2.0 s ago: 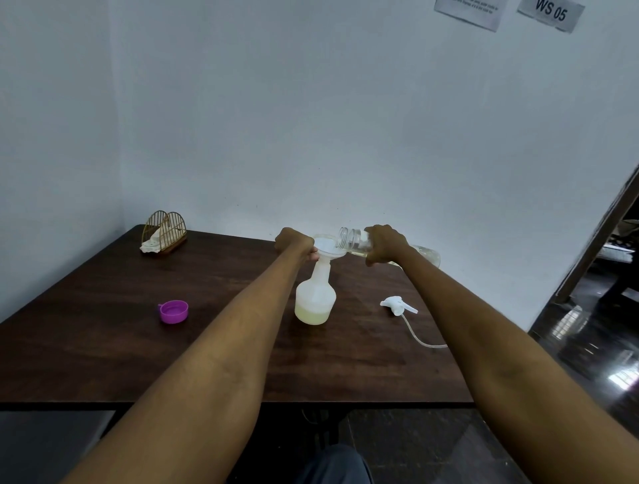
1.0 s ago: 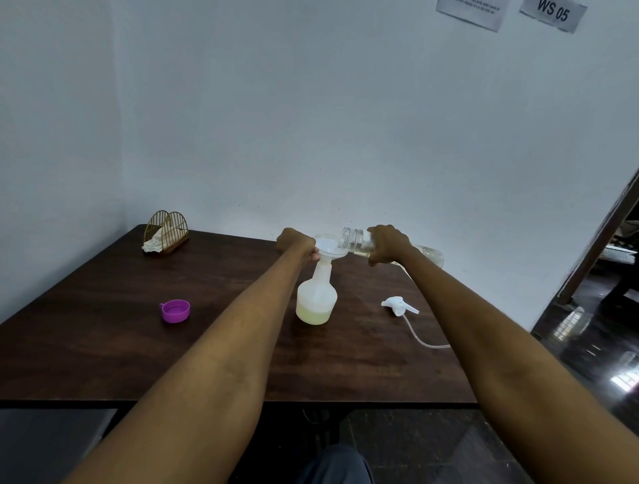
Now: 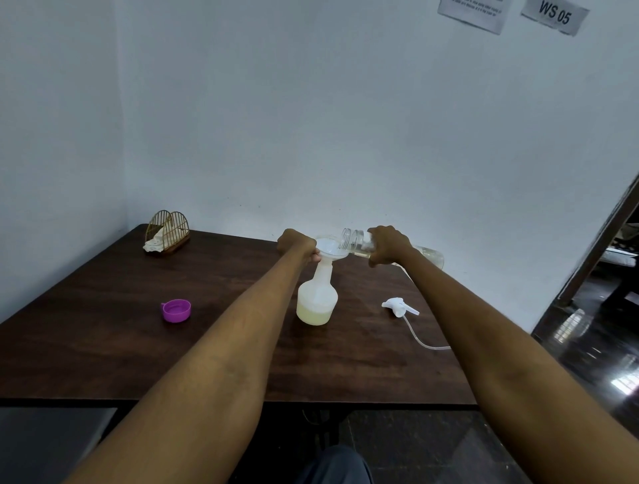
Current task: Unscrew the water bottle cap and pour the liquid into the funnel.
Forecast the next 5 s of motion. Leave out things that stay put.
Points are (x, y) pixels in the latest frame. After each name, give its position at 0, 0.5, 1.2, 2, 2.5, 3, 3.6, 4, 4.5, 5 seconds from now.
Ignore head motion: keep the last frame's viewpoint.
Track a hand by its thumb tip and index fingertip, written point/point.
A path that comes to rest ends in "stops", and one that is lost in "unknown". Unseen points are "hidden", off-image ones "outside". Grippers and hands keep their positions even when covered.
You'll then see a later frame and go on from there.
clear water bottle: (392, 248) (394, 249) (392, 247) (382, 262) (383, 272) (386, 273) (393, 252) (393, 248) (388, 252) (390, 255)
right hand: (370, 265)/(372, 247) (371, 265)/(373, 244) (370, 263)/(370, 243) (361, 268)/(373, 253) (366, 269)/(371, 260) (363, 270)/(375, 262) (373, 262)/(374, 245) (375, 257)/(373, 241) (367, 263)/(372, 247) (368, 268)/(372, 250)

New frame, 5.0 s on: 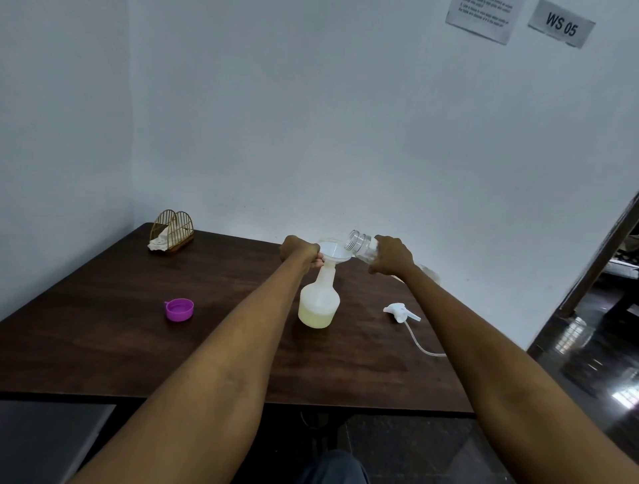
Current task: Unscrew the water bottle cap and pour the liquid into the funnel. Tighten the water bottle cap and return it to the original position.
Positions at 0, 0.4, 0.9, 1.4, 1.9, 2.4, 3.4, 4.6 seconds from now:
clear water bottle: (393, 260) (394, 255) (391, 261) (376, 294) (305, 314) (251, 281) stops
purple bottle cap: (180, 309) (180, 309) (180, 309) (180, 309) (180, 309) (180, 309) (210, 303) (267, 233)
left hand: (313, 252)/(316, 255) (313, 253)/(316, 255) (314, 253)/(315, 255) (320, 250)/(312, 255) (268, 300)/(271, 302) (199, 312)/(169, 275) (206, 308)/(200, 301) (251, 280)/(231, 267)
right hand: (371, 272)/(376, 255) (374, 264)/(375, 246) (370, 269)/(375, 252) (360, 288)/(363, 284) (289, 307)/(297, 305) (238, 274)/(260, 258) (272, 277)/(280, 281) (257, 248)/(266, 220)

